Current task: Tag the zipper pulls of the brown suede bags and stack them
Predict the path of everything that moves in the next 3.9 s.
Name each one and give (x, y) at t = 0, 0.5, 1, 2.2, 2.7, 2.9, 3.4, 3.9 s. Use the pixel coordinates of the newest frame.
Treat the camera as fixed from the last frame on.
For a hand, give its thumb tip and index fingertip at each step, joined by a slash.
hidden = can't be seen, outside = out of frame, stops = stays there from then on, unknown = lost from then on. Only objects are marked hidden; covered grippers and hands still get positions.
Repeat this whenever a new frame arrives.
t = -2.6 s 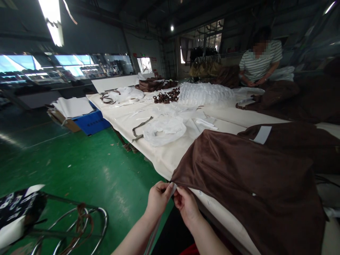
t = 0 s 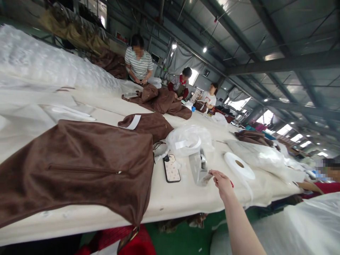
brown suede bag with wrapped strap: hidden hidden (113, 165) (84, 170) (92, 168) (97, 168) (103, 167) (97, 167)
piece of clear tape: hidden (210, 181) hidden outside hidden hidden hidden hidden
right hand: (212, 170)/(210, 173) (211, 183)/(213, 188) unknown

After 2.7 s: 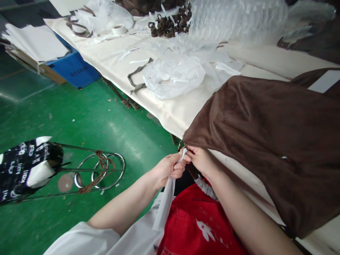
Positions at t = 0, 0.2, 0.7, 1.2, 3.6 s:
brown suede bag with wrapped strap: (274, 135) (279, 137) (276, 137) (275, 134) (304, 141)
white protective sleeve: (168, 193) (169, 192) (153, 163) (184, 151) hidden
left hand: (184, 152)/(189, 160) (186, 150)/(190, 160) (179, 159)/(183, 151) (182, 152)/(183, 155) (317, 222)/(316, 183)
right hand: (183, 151)/(181, 155) (182, 151)/(182, 154) (189, 144)/(186, 161) (187, 153)/(186, 159) unknown

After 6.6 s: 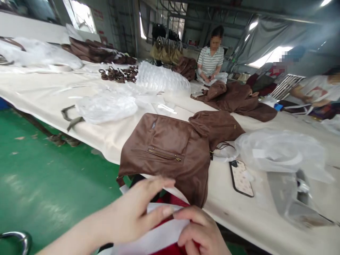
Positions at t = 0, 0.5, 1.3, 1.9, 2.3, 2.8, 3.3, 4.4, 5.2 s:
white protective sleeve: (151, 239) (139, 206) (124, 208) (109, 223) (112, 218) (125, 215) (128, 215) (136, 210) (146, 196)
left hand: (167, 222)/(173, 201) (155, 191)/(142, 199) (134, 200)/(132, 208) (131, 201)/(127, 211) (134, 198)/(131, 206) (134, 211)/(133, 219) (135, 210)/(132, 220) (153, 190)/(142, 204) (166, 169)/(157, 181)
right hand: (185, 237)/(180, 246) (175, 168)/(174, 160) (171, 179)/(172, 176) (169, 181)/(169, 180) (169, 184)/(168, 184) (169, 180)/(169, 179) (167, 181)/(168, 181) (164, 183)/(158, 176) (183, 168)/(179, 160)

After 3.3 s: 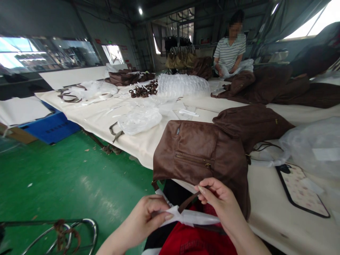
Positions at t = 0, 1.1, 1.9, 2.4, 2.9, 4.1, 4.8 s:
white protective sleeve: (167, 218) (174, 214) (181, 201) (201, 173) (202, 176) (191, 190) (202, 167)
left hand: (173, 214)/(172, 223) (187, 195)/(178, 209) (196, 174)/(189, 186) (201, 167)/(199, 175) (201, 170)/(199, 180) (205, 163)/(205, 169) (198, 167)/(200, 173)
right hand: (201, 187)/(200, 187) (197, 189)/(190, 181) (216, 173)/(209, 164) (221, 173)/(209, 177) (218, 172)/(208, 180) (210, 168)/(204, 174) (204, 167)/(200, 174)

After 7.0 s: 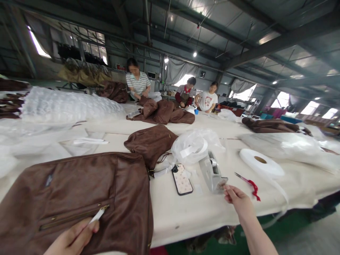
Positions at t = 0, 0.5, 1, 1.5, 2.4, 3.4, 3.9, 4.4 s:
white protective sleeve: hidden (100, 223) outside outside (104, 226) outside outside outside
piece of clear tape: (222, 186) (120, 216) (97, 219) hidden hidden hidden hidden hidden
right hand: (229, 188)/(226, 189) (125, 213)/(123, 221) (94, 224)/(94, 237) (100, 232)/(94, 244) (101, 214)/(103, 240) (98, 233)/(103, 242) (91, 229)/(98, 243) (144, 202)/(151, 197)

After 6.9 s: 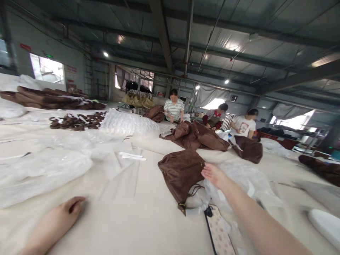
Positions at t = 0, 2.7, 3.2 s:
brown suede bag: (182, 174) (141, 208) hidden
right hand: (207, 164)/(206, 165) outside (203, 212)/(199, 211)

